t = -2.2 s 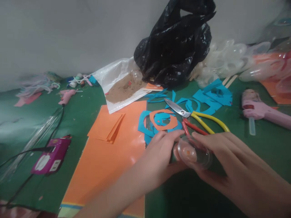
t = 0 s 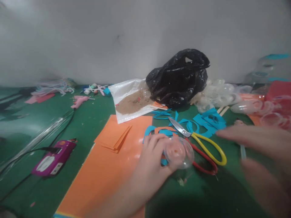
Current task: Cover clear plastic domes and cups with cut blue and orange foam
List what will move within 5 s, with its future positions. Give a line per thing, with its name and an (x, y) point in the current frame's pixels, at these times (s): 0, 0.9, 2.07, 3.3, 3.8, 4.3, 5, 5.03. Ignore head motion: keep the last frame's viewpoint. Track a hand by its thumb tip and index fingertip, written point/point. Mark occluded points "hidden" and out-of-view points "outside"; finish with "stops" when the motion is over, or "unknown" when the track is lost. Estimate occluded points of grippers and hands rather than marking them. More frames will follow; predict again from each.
hourglass of joined clear plastic domes: (178, 153) (168, 139) (171, 146) (169, 143) (161, 133) (163, 133) (165, 137) (165, 137)
clear plastic dome: (145, 93) (143, 95) (141, 91) hidden (141, 86) (148, 98) (164, 125) (164, 125)
left hand: (179, 158)/(176, 148) (167, 145)/(164, 137) (170, 148)/(166, 139) (166, 150)/(162, 139) (163, 142)/(162, 138) (163, 145)/(162, 137) (167, 145)/(165, 137) (167, 145)/(165, 138)

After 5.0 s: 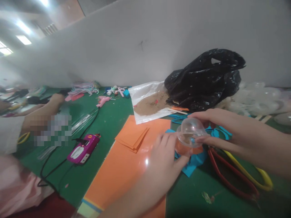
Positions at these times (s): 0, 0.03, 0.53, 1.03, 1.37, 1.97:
hourglass of joined clear plastic domes: (187, 142) (187, 142) (188, 144) (190, 144) (192, 145) (195, 143)
clear plastic dome: (192, 130) (192, 130) (192, 131) (193, 131) (197, 136) (195, 108)
left hand: (189, 151)/(187, 143) (190, 151)/(187, 143) (190, 151)/(186, 147) (190, 150)/(185, 148) (191, 150)/(184, 150) (192, 154)/(188, 143)
right hand: (195, 132)/(188, 127) (196, 132)/(188, 127) (198, 137)/(188, 127) (199, 136)/(187, 125) (205, 138)/(187, 127) (190, 112)/(186, 110)

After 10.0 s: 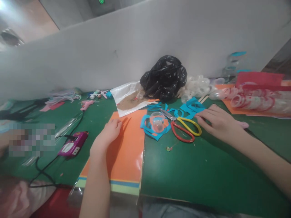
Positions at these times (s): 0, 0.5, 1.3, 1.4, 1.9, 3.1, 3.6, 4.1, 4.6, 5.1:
small orange foam square: (119, 127) (118, 127) (170, 121) (192, 127) (197, 129) (192, 124) (191, 123) (198, 125) (196, 126) (189, 126)
left hand: (120, 122)/(122, 126) (119, 124)/(118, 127) (154, 116)/(156, 122) (187, 121)/(187, 130) (183, 121)/(180, 118) (177, 119)/(180, 118) (177, 120)/(179, 117) (180, 121)/(188, 120) (177, 123)/(187, 122) (183, 122)/(184, 120)
right hand: (196, 117)/(196, 122) (189, 123)/(191, 128) (181, 142)/(176, 123) (184, 140)/(176, 120) (187, 121)/(181, 127) (191, 119)/(193, 131) (187, 123)/(184, 126) (193, 120)/(186, 118) (191, 120)/(185, 125) (186, 124)/(181, 128)

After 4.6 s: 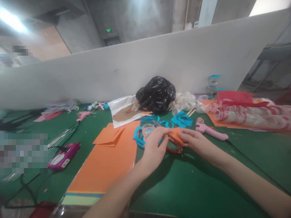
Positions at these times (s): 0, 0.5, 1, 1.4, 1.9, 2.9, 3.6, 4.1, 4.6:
left hand: (166, 134)/(174, 134) (172, 134)/(173, 131) (171, 133)/(174, 135) (171, 133)/(173, 137) (172, 134)/(174, 138) (173, 133)/(170, 137) (174, 134)/(176, 139) stops
right hand: (176, 132)/(173, 137) (174, 136)/(171, 139) (173, 137)/(171, 142) (173, 138)/(173, 145) (172, 140)/(173, 145) (175, 134)/(177, 136) (176, 131)/(178, 136) (178, 128)/(181, 138) (178, 128)/(183, 138)

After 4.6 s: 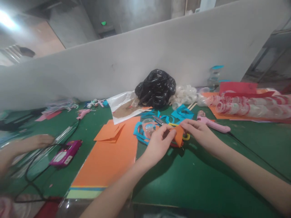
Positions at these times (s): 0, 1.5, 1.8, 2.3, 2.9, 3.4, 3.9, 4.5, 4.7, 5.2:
small orange foam square: (179, 134) (180, 133) (181, 131) (183, 132) (184, 132) (185, 134) (185, 134) (186, 135) (185, 135) (182, 135)
left hand: (176, 129)/(177, 134) (175, 129)/(175, 133) (175, 132)/(175, 127) (177, 134)/(177, 130) (180, 137)/(181, 133) (181, 139)/(179, 139) (181, 139)/(180, 140) (180, 137)/(178, 138) (179, 136)/(176, 137) (175, 134)/(175, 133)
right hand: (178, 122)/(183, 132) (181, 121)/(180, 127) (181, 119)/(182, 126) (181, 121)/(181, 127) (181, 122)/(181, 129) stops

